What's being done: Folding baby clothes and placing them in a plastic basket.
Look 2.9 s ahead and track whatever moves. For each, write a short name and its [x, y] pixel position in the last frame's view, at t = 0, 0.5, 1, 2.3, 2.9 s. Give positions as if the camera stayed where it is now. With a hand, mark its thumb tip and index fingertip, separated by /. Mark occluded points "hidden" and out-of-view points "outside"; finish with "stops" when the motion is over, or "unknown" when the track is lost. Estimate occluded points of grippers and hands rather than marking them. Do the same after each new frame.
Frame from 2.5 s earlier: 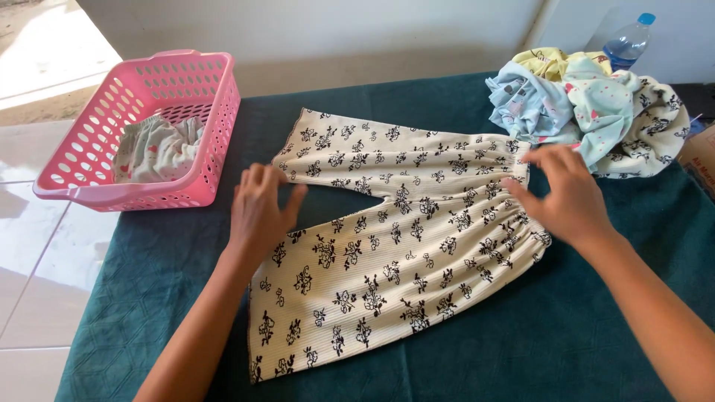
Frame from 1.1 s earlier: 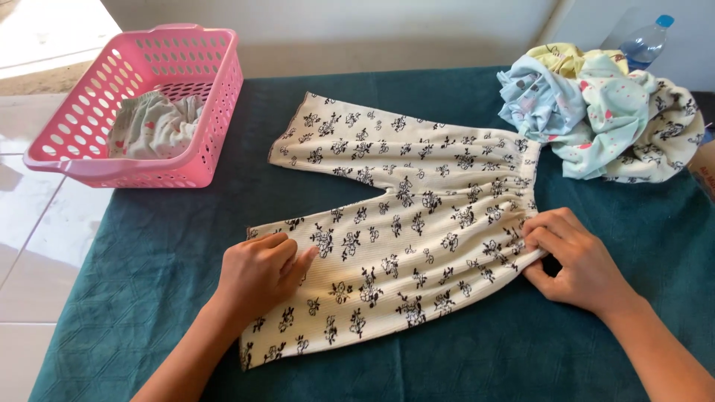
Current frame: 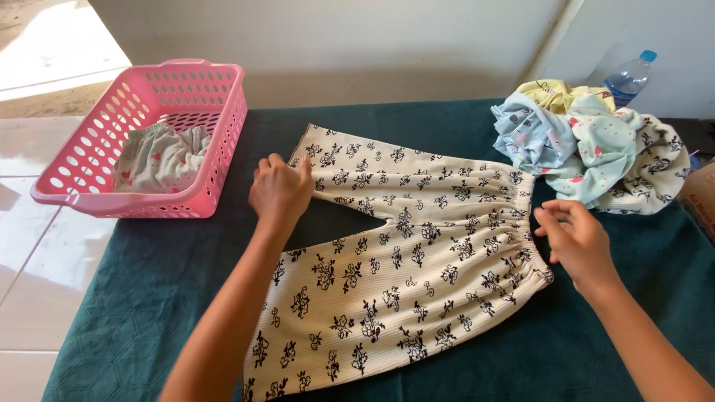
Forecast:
left hand: [309, 165]/[289, 172] [279, 151]/[265, 153] [270, 166]/[248, 160] unknown
right hand: [537, 215]/[543, 209] [515, 178]/[526, 172] [499, 171]/[513, 158] [546, 293]/[542, 283] [488, 178]/[494, 161]

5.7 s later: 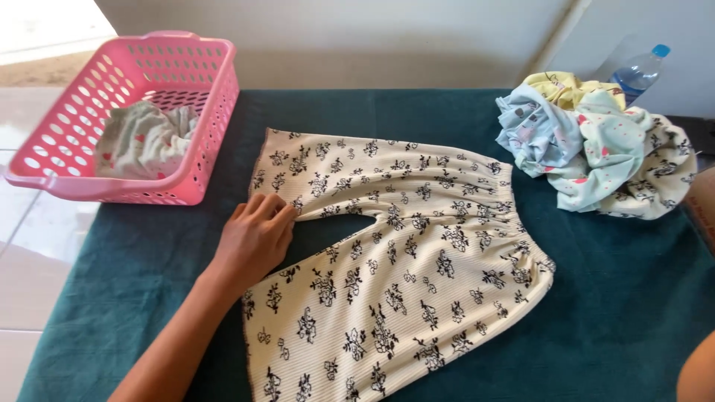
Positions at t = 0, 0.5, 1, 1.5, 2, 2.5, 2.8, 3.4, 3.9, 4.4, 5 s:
left hand: [289, 224]/[291, 217] [286, 227]/[289, 219] [285, 228]/[285, 220] [284, 228]/[282, 222] [310, 206]/[294, 199] [318, 221]/[317, 213] [328, 229]/[326, 213] [329, 230]/[327, 227] [320, 175]/[314, 157] [329, 214]/[311, 145] [358, 381]/[346, 331]

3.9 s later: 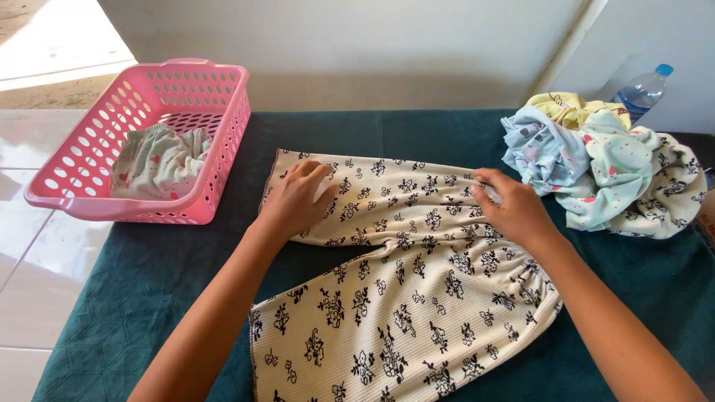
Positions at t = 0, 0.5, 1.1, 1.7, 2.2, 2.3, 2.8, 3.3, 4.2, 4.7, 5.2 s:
left hand: [335, 189]/[330, 172] [343, 227]/[327, 161] [373, 391]/[361, 341] outside [308, 289]/[303, 285] [289, 235]/[282, 234] [270, 195]/[254, 202] [357, 198]/[358, 191] [417, 189]/[416, 160] [366, 209]/[357, 166] [342, 221]/[330, 159]
right hand: [471, 190]/[475, 175] [455, 241]/[465, 174] [514, 352]/[497, 291] [553, 340]/[538, 316] [569, 272]/[567, 264] [563, 240]/[560, 234] [508, 193]/[521, 195] [506, 248]/[509, 234] [478, 225]/[474, 213] [435, 205]/[438, 175] [433, 222]/[444, 170]

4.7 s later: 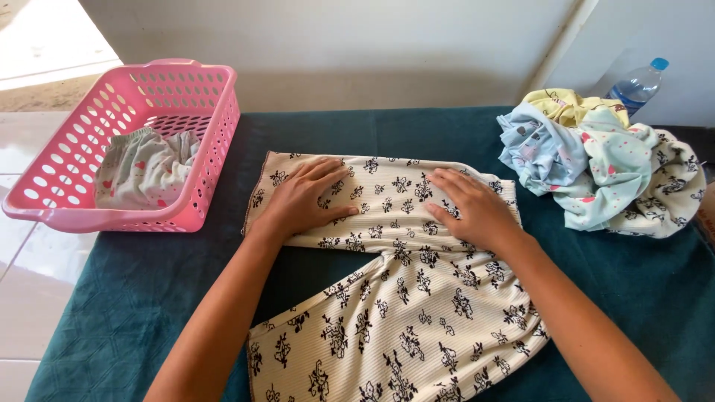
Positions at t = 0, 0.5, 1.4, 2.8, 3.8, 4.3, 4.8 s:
left hand: [356, 215]/[346, 169] [331, 228]/[318, 163] [322, 249]/[319, 169] outside outside/[363, 322] outside/[351, 333] outside/[339, 346]
right hand: [427, 209]/[430, 177] [425, 227]/[436, 172] [433, 257]/[433, 171] outside/[496, 399] [466, 326]/[465, 271] [470, 361]/[462, 267] [488, 395]/[461, 272]

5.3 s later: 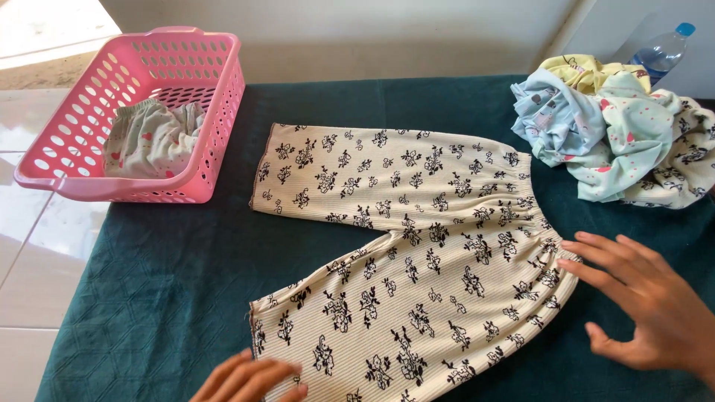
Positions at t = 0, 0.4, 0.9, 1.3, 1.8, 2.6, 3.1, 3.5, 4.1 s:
cream baby pants with black floral print: [408, 241] [408, 241] [397, 217] [393, 179] [391, 170] [402, 177] [402, 250] stops
left hand: [290, 391]/[306, 370] [280, 401]/[287, 387] [244, 192]/[250, 198] [265, 119]/[258, 125] [281, 120]/[254, 128] [267, 151]/[250, 160] [263, 245]/[239, 242] [363, 282]/[352, 216] [319, 306]/[307, 208]
right hand: [583, 331]/[562, 262] [579, 296]/[556, 267] [560, 201]/[550, 200] [516, 133]/[518, 136] [502, 134]/[532, 132] [529, 152]/[531, 145] [524, 220]/[549, 194] [450, 257]/[453, 206] [466, 293]/[454, 199]

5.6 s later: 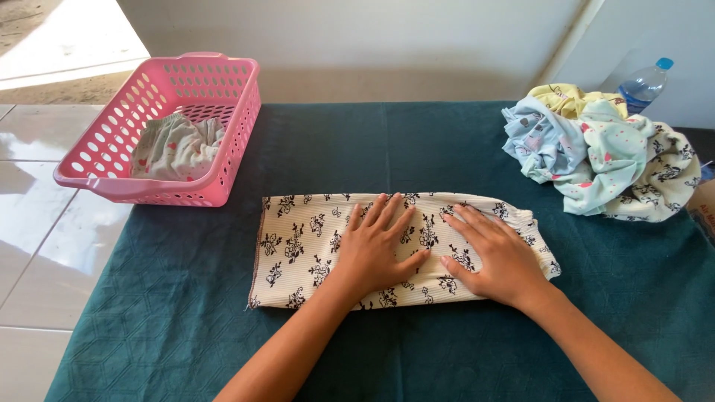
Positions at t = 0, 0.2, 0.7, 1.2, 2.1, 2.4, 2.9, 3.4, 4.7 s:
left hand: [428, 256]/[412, 207] [400, 257]/[379, 205] [379, 258]/[350, 206] [356, 250]/[325, 202] [393, 262]/[377, 212] [353, 255]/[328, 204] [323, 252]/[286, 201] [323, 250]/[284, 201] [295, 223]/[289, 210]
right hand: [443, 263]/[447, 218] [444, 264]/[446, 218] [445, 265]/[447, 219] [443, 268]/[446, 220] [423, 266]/[427, 216] [435, 268]/[442, 214] [442, 270]/[451, 216] [454, 265]/[460, 214] [526, 229]/[534, 212]

